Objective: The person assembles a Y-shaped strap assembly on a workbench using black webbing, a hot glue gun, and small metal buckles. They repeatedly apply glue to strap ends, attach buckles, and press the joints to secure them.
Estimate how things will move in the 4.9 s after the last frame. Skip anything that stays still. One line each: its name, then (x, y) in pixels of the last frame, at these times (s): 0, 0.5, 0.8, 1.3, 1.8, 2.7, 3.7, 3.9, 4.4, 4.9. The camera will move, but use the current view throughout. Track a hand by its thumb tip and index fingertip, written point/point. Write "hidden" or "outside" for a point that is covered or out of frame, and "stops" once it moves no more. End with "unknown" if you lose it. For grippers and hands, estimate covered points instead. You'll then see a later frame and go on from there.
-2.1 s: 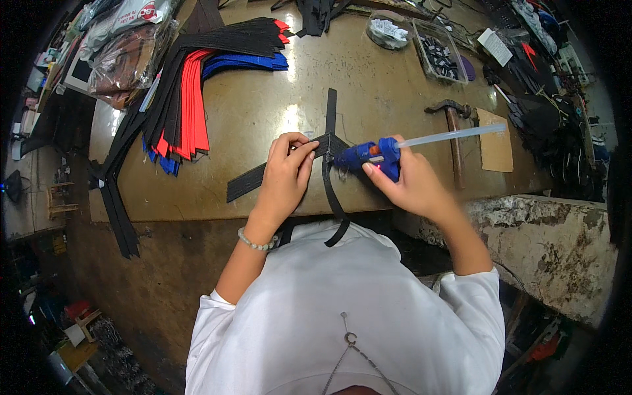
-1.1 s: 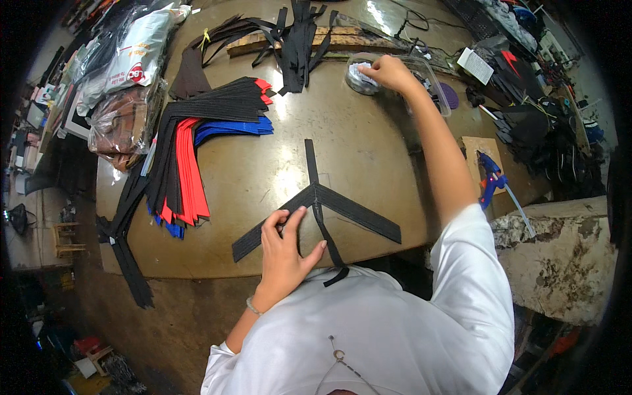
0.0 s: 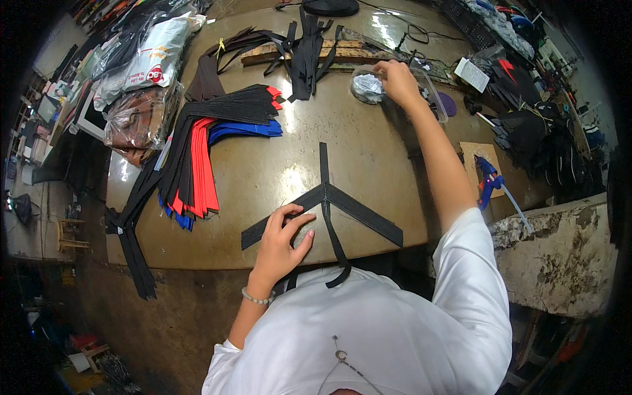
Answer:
small white label: hidden hidden hidden hidden (371, 68) (308, 198) (330, 214) (333, 202) (327, 193) (327, 192)
small white label: hidden hidden hidden hidden hidden (286, 223) (298, 220) (301, 209) (300, 191) (295, 210)
left hand: (311, 233)/(312, 218) (310, 234)/(311, 219) (295, 225)/(294, 212) (250, 222)/(264, 214) (235, 228)/(243, 213) (306, 206)/(308, 200) (322, 215)/(319, 216) (327, 206)/(320, 209) (320, 192)/(307, 193) (315, 215)/(306, 204)
right hand: (378, 80)/(376, 73) (374, 81)/(379, 78) (365, 104)/(368, 104) (376, 91)/(366, 84) (372, 66)/(374, 65) (317, 214)/(311, 205) (336, 214)/(332, 211) (337, 202)/(336, 200) (329, 195)/(339, 201) (330, 195)/(338, 199)

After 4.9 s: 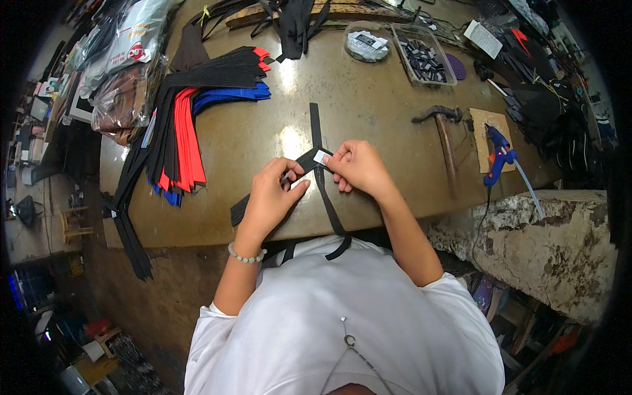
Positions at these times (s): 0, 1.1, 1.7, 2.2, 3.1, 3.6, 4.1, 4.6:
wooden-handled hammer: (444, 137) (444, 137) (444, 137) (444, 137) (445, 135) (346, 167) (387, 146) (440, 146)
black Y-shaped strap assembly: (317, 157) (324, 163) (317, 156) (319, 155) (319, 158) (314, 159) (322, 159) (127, 87)
small white label: (322, 157) (333, 161) (324, 156) (327, 160) (328, 159) (328, 159) (334, 163) (141, 78)
small white label: (286, 178) (297, 161) hidden hidden hidden hidden hidden hidden
left hand: (308, 183)/(298, 172) (314, 164)/(304, 158) (320, 163)/(321, 145) (317, 164)/(321, 143) (336, 166)/(313, 148) (289, 174)/(285, 161) (301, 174)/(295, 164) (111, 132)/(104, 125)
right hand: (325, 161)/(334, 165) (317, 132)/(307, 118) (347, 174)/(330, 157) (349, 183)/(334, 164) (434, 138)/(454, 130) (353, 175)/(363, 162) (386, 162)/(399, 158) (457, 171)/(451, 167)

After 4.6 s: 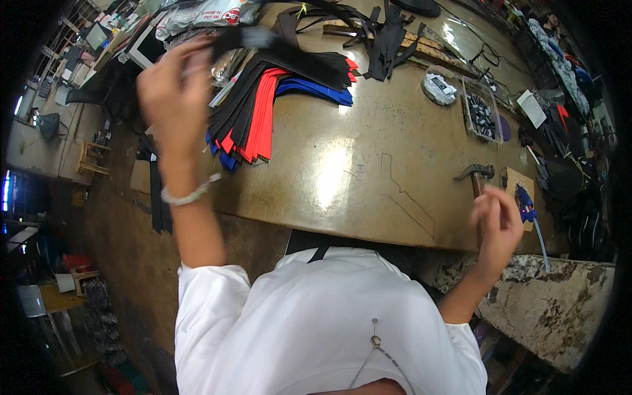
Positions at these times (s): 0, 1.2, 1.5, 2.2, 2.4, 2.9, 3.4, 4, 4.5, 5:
blue hot glue gun: (525, 204) (525, 204) (525, 204) (525, 204) (525, 204) (525, 204) (525, 204) (525, 204) (525, 208) (439, 162)
black Y-shaped strap assembly: (247, 38) (154, 151) stops
small white label: (257, 38) (153, 150) stops
small white label: hidden (353, 55) (332, 60) (330, 74) (330, 79) (331, 133) (332, 146) (334, 187) (334, 219) (335, 220)
long black webbing strap: hidden hidden hidden hidden (369, 73) (365, 89) (357, 123) (367, 151) stops
loose black webbing strip: hidden (374, 48) (366, 53) (356, 55) (358, 65) (348, 98) (345, 107) stops
left hand: (202, 72)/(197, 63) (368, 61)/(355, 61) (359, 63)/(354, 64) (346, 66)/(334, 64) (352, 79)/(346, 74) (350, 131)/(348, 133) (355, 144)/(348, 146) (354, 225)/(353, 216) (353, 241)/(356, 222) (354, 242)/(359, 223)
right hand: (493, 210)/(488, 207) (530, 375)/(520, 367) (450, 181)/(419, 185) (388, 164)/(376, 166) (375, 110)/(364, 114) (349, 100)/(347, 103) (365, 125)/(358, 122) (371, 88)/(381, 84) (522, 215)/(523, 230) (447, 179)/(457, 164)

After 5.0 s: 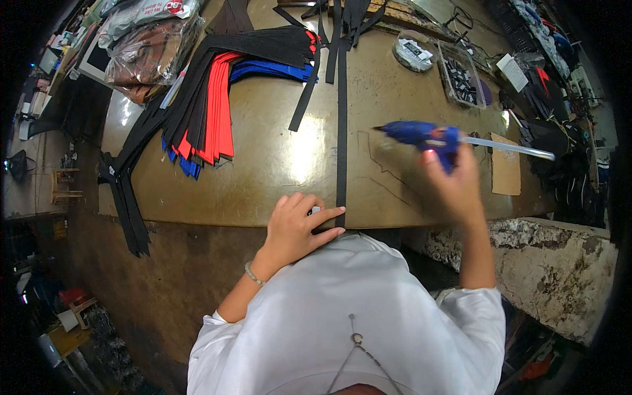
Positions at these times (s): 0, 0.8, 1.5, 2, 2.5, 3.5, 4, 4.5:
blue hot glue gun: (425, 137) (384, 121) (514, 173) stops
long black webbing strap: (342, 133) (343, 133) (342, 124) (342, 124) (342, 124) (343, 116) (342, 121) (346, 127)
black V-shaped webbing piece: hidden hidden hidden hidden (212, 45) (344, 135) (344, 143) (339, 145)
left hand: (339, 231)/(341, 210) (338, 231)/(340, 209) outside/(331, 391) (191, 261)/(207, 243) (208, 54)/(192, 49) (339, 224)/(342, 207) (340, 229)/(342, 218) (339, 194)/(339, 182)
right hand: (433, 154)/(442, 136) (383, 139)/(391, 116) (493, 206)/(489, 212) outside/(388, 387) (431, 390)/(393, 363) (352, 137)/(349, 121) (350, 149)/(347, 130) (356, 152)/(353, 136)

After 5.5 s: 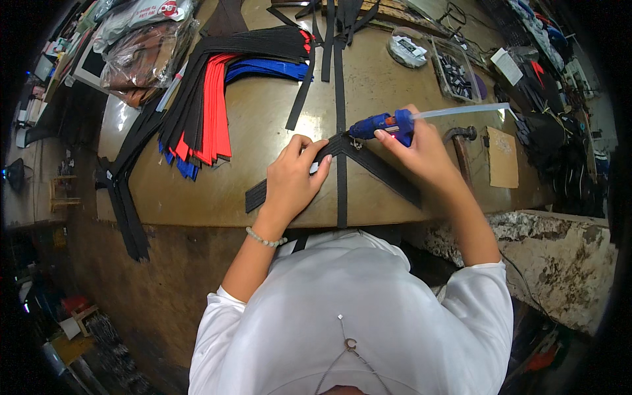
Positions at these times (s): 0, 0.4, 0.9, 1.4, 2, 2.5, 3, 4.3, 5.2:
blue hot glue gun: (385, 125) (385, 147) (509, 165) (505, 169) stops
small white label: (314, 168) (313, 167) (309, 170) (305, 170) (312, 182) (310, 186) (314, 185) (322, 158) hidden
black V-shaped webbing piece: (341, 143) (340, 143) (339, 145) (336, 145) (343, 158) stops
small black label: hidden hidden hidden hidden (398, 112) (381, 119) (353, 163) hidden (353, 159)
left hand: (328, 160)/(325, 144) (326, 158)/(324, 144) (323, 160)/(320, 144) (321, 159)/(319, 146) (325, 172)/(323, 157) (326, 176)/(323, 161) (328, 177)/(326, 164) (341, 167)/(329, 152) (345, 166)/(348, 147)
right hand: (380, 134)/(395, 124) (378, 157)/(393, 143) (506, 162)/(507, 175) (442, 79)/(444, 74) (461, 86)/(463, 80) (387, 119)/(387, 111) (356, 166)/(357, 155) (345, 150)/(344, 141) (372, 180)/(358, 166)

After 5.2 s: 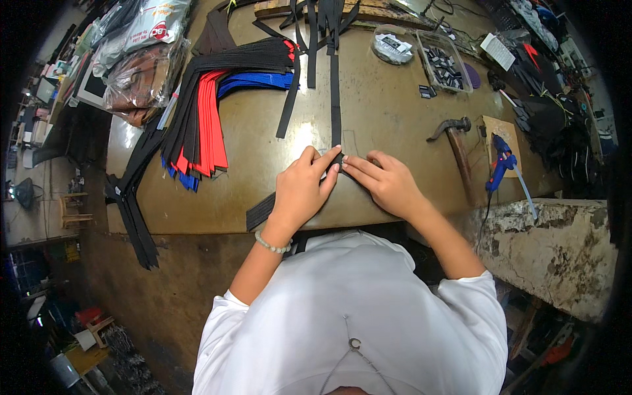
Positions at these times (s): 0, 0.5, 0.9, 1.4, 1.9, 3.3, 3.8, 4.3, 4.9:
blue hot glue gun: (504, 158) (504, 158) (504, 158) (504, 158) (504, 158) (504, 158) (504, 158) (504, 158) (393, 142)
wooden-handled hammer: (458, 150) (458, 150) (458, 148) (381, 168) (444, 138) stops
small white label: hidden hidden (319, 180) (297, 183) hidden hidden hidden hidden hidden
long black webbing strap: (336, 128) (337, 132) (337, 128) (337, 128) (336, 132) (348, 147) (353, 154) stops
small black label: (343, 161) (342, 164) (344, 164) (344, 164) (343, 147) hidden hidden hidden hidden
left hand: (337, 168)/(339, 150) (335, 170)/(338, 149) (326, 171)/(325, 152) (304, 174)/(303, 162) (324, 166)/(315, 162) (334, 161)/(333, 149) (336, 170)/(348, 155) (330, 172)/(336, 159) (331, 175)/(334, 166)
right hand: (366, 180)/(350, 167) (366, 181)/(349, 166) (454, 152)/(466, 150) (369, 177)/(381, 185) (444, 141)/(446, 137) (345, 154)/(344, 143) (353, 211)/(345, 209) (490, 171)/(502, 176) (391, 153)/(401, 134)

